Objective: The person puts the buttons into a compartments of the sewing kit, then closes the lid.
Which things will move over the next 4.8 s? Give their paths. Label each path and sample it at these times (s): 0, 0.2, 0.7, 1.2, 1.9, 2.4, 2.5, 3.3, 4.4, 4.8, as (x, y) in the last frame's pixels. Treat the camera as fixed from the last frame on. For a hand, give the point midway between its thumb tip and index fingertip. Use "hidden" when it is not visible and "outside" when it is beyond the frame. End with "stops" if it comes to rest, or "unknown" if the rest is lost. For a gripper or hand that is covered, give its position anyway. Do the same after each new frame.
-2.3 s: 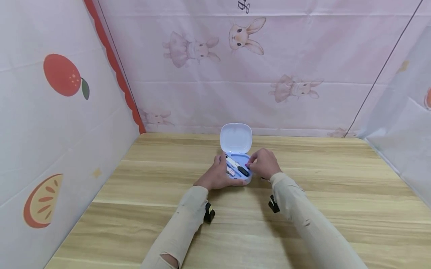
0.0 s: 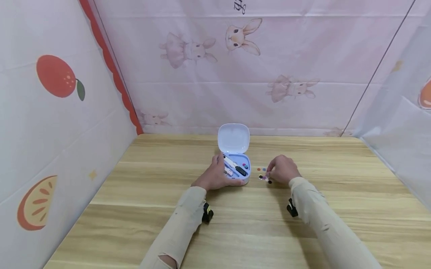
teal button: (267, 174) (268, 174) (268, 175) (271, 174) hidden hidden hidden (265, 167) (248, 166) (248, 166)
right hand: (264, 175) (264, 175) (265, 174) (267, 174) (270, 173) (271, 173) (271, 173) (264, 167) (246, 166) (246, 166)

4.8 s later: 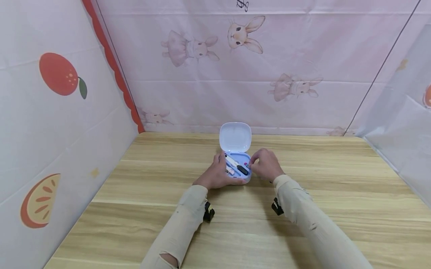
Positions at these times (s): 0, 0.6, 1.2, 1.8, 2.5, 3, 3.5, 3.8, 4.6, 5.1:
right hand: (248, 166) (247, 166) (247, 166) (253, 160) (265, 174) (267, 177) (269, 174) stops

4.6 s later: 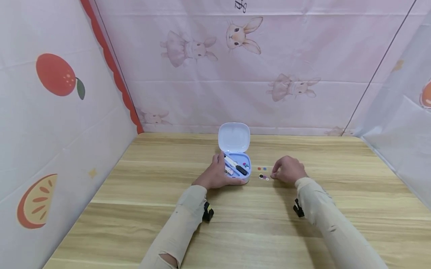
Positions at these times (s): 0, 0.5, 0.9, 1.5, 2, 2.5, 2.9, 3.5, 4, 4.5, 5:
black button: (273, 176) hidden hidden hidden hidden hidden (265, 168) (255, 164) (249, 165) stops
right hand: (269, 175) (268, 174) (269, 173) (270, 172) (271, 173) (272, 173) (264, 168) (254, 164) (247, 165) stops

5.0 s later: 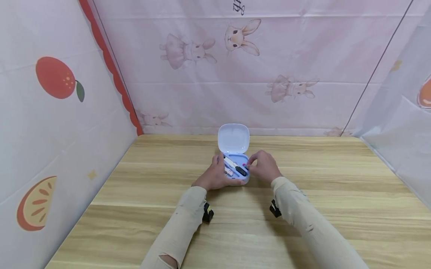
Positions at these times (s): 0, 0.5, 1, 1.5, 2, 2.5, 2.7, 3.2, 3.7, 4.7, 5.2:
white button: (267, 179) (267, 179) (267, 179) (267, 179) (269, 178) (269, 177) (271, 177) (273, 175) (269, 172) (262, 166) (252, 164)
right hand: (244, 167) (244, 167) (252, 164) (262, 175) (267, 175) (267, 176) (268, 175) (270, 174) (272, 173) (261, 166) (249, 163)

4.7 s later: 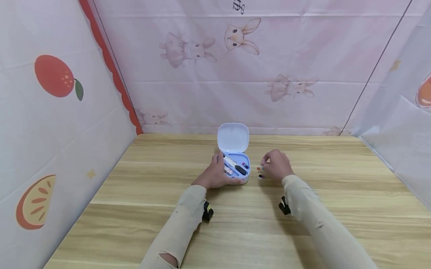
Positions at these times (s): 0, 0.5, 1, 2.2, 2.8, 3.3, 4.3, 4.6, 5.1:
white button: (261, 164) (252, 163) (248, 165) (246, 165) hidden hidden hidden hidden hidden
right hand: (261, 165) (249, 162) (245, 163) (244, 164) (250, 161) (261, 168) (262, 172) (263, 174) (267, 173)

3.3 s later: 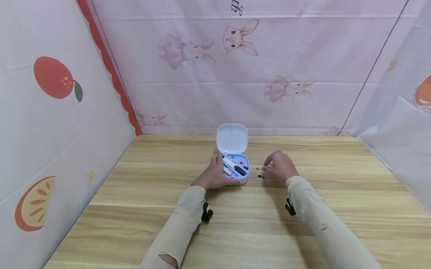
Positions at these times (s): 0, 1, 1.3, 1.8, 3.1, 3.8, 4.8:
pink-purple button: (263, 177) (264, 175) (265, 176) (269, 175) hidden (257, 167) (246, 166)
right hand: (260, 169) (261, 172) (262, 174) (266, 174) (271, 175) (256, 167) (243, 167)

